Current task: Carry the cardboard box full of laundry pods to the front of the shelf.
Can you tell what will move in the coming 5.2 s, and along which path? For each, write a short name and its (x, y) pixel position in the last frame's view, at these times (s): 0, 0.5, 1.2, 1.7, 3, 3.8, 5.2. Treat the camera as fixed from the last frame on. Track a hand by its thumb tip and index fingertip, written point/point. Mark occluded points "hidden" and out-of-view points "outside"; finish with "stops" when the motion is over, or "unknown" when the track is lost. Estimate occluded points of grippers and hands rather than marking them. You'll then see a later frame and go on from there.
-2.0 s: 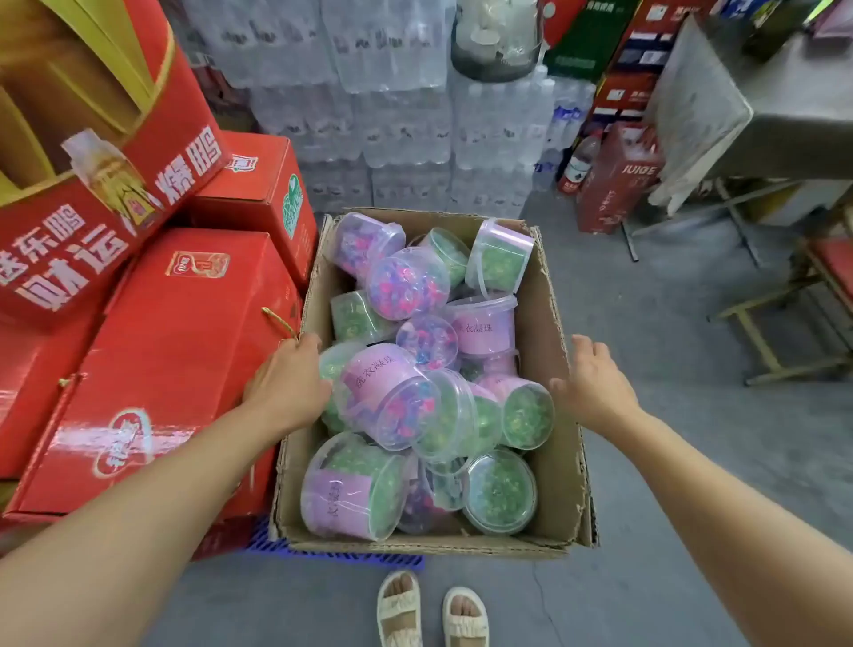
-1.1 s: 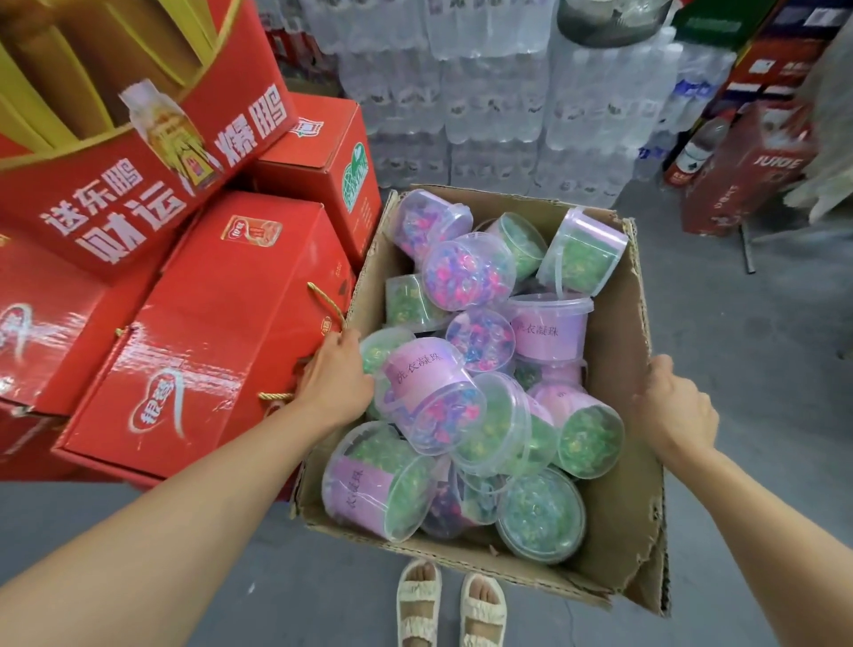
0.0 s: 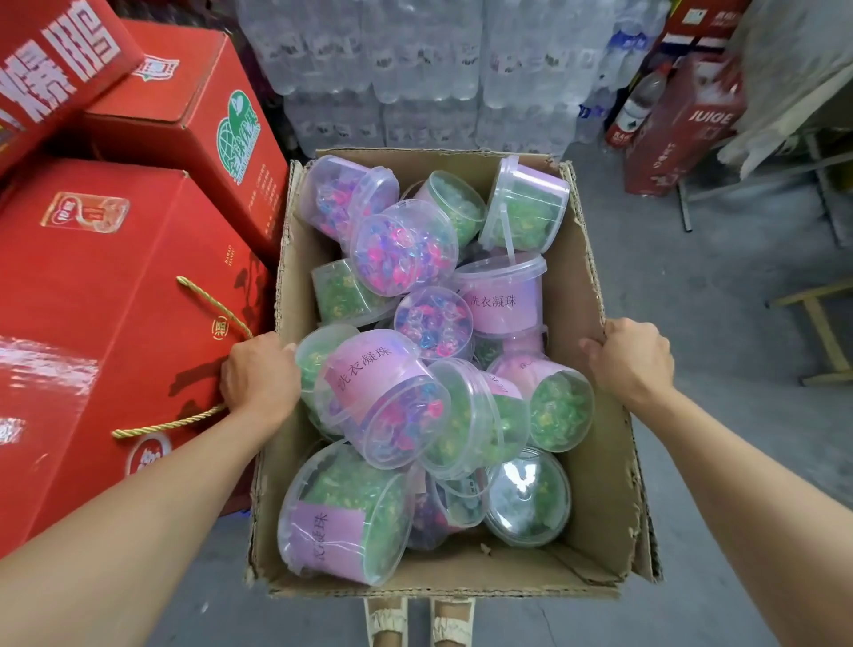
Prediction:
open cardboard box: (446, 376) (453, 388) (476, 442) outside hidden hidden hidden
left hand: (286, 342)/(275, 356) (299, 336)/(282, 360) (293, 376)/(273, 399) (183, 513)/(156, 531) unknown
right hand: (586, 337)/(604, 353) (590, 352)/(610, 369) (634, 377)/(652, 399) (754, 575)/(775, 609) unknown

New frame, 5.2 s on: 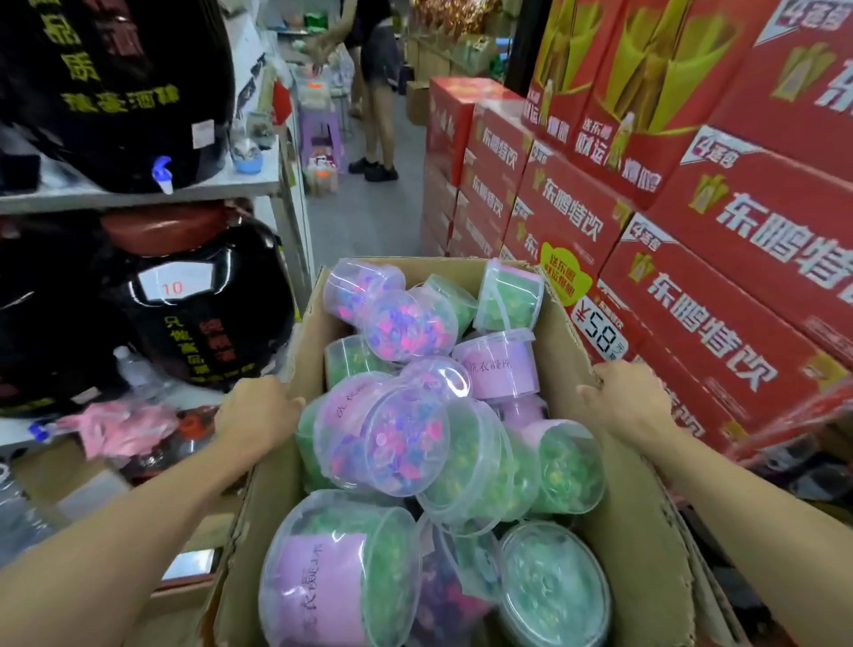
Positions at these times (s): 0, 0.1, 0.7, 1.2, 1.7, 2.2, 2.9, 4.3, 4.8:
open cardboard box: (450, 460) (446, 417) (442, 283) (439, 226) (421, 195) (387, 164) (368, 138) (349, 120) (350, 140)
left hand: (295, 396)/(275, 417) (303, 359)/(285, 376) (336, 249)/(325, 260) (345, 204)/(334, 215) (338, 174)/(328, 182) (321, 141)/(314, 148) (310, 119)/(303, 126) (304, 113)/(300, 119) (311, 136)/(308, 142)
right hand: (587, 388)/(608, 398) (575, 353)/(592, 362) (528, 234)/(539, 236) (500, 185)/(511, 184) (474, 162)/(483, 158) (441, 137)/(443, 137) (413, 116)/(417, 114) (378, 105)/(383, 107) (378, 129)/(383, 128)

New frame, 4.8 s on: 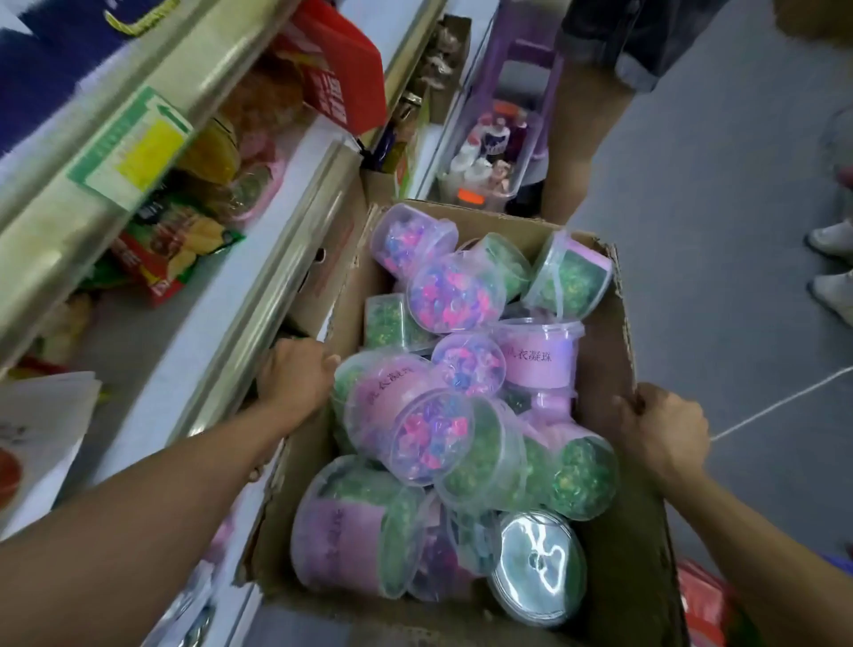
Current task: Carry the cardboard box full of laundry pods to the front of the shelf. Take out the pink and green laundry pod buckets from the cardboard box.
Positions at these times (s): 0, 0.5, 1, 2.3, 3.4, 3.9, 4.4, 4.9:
open cardboard box: (473, 420) (447, 394) (430, 381) (429, 371) stops
left hand: (335, 353)/(319, 368) (356, 348)/(342, 359) (357, 349)/(345, 359) (373, 381)/(368, 361) (333, 283)/(327, 257) (378, 330)/(353, 311) (390, 394)/(362, 376) (428, 384)/(406, 386)
right hand: (623, 398)/(644, 423) (550, 379)/(562, 395) (504, 376)/(510, 387) (477, 404)/(478, 378) (411, 241)/(389, 221) (430, 266)/(392, 251) (440, 303)/(404, 294) (448, 299)/(420, 289)

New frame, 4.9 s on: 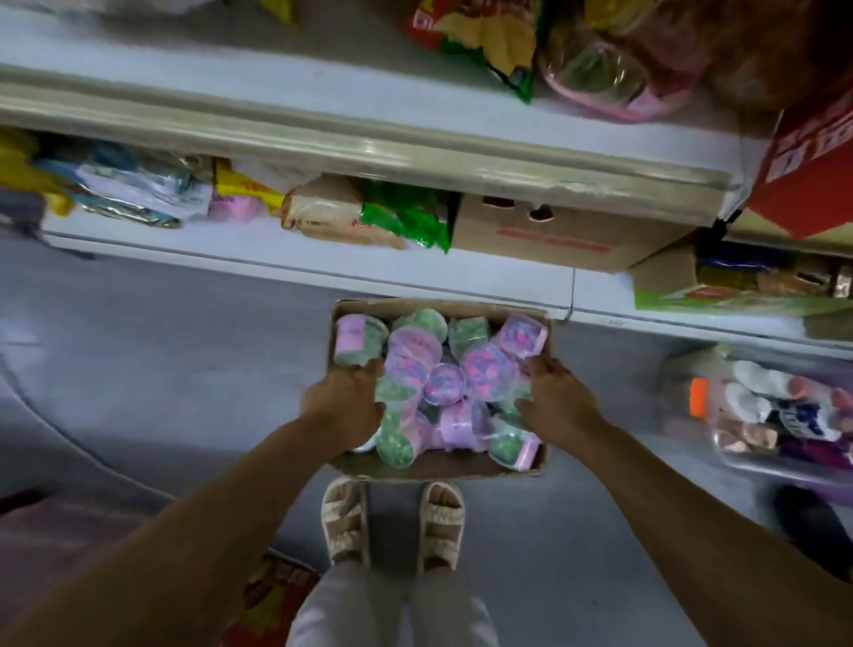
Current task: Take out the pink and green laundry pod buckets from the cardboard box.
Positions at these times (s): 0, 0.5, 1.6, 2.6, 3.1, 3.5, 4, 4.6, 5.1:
pink laundry pod bucket: (411, 358) (416, 353) (400, 365) (403, 361) (362, 315) outside hidden hidden hidden
pink laundry pod bucket: (488, 370) (486, 369) (449, 381) (469, 377) (472, 322) (384, 85) hidden hidden hidden
left hand: (384, 395)/(382, 366) (414, 350)/(390, 324) (400, 355)/(382, 353) (394, 353)/(377, 352) (334, 302)/(323, 314) outside unknown
right hand: (515, 399)/(523, 356) (490, 373)/(519, 360) (436, 393)/(462, 368) (481, 374)/(477, 381) (494, 321)/(493, 325) (514, 2)/(459, 74) unknown

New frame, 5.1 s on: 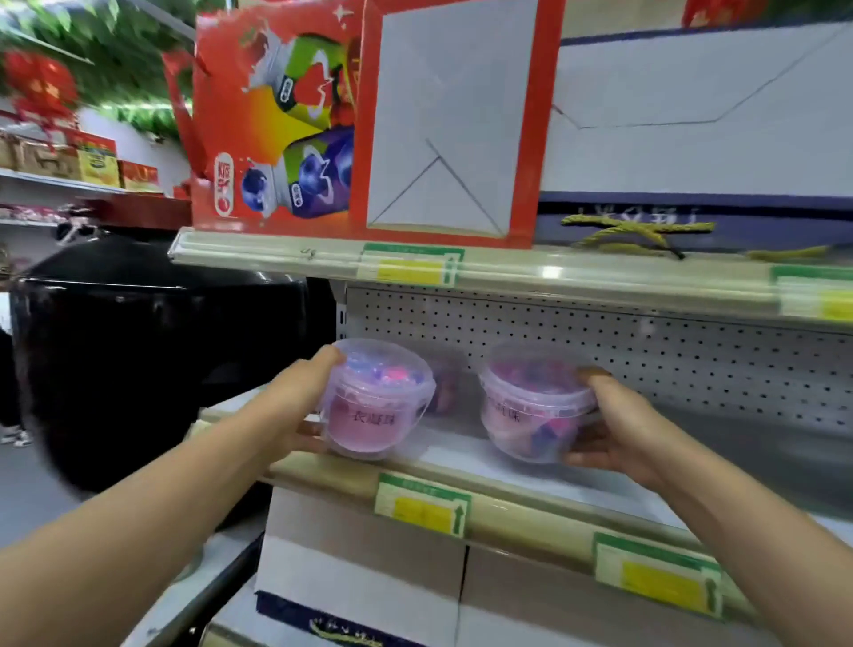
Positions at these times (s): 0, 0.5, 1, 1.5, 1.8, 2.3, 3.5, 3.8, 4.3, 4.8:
pink laundry pod bucket: (376, 398) (335, 386) (355, 369) (345, 361) stops
pink laundry pod bucket: (536, 402) (498, 414) (499, 392) (511, 395) stops
left hand: (345, 353)/(348, 371) (344, 370)/(295, 361) (345, 377)/(331, 339) (464, 419)/(457, 357) (693, 602)/(671, 514) outside outside outside outside outside
right hand: (571, 374)/(555, 403) (497, 443)/(517, 386) (516, 395)/(524, 366) (552, 466)/(563, 391) outside/(767, 591) outside outside outside outside outside

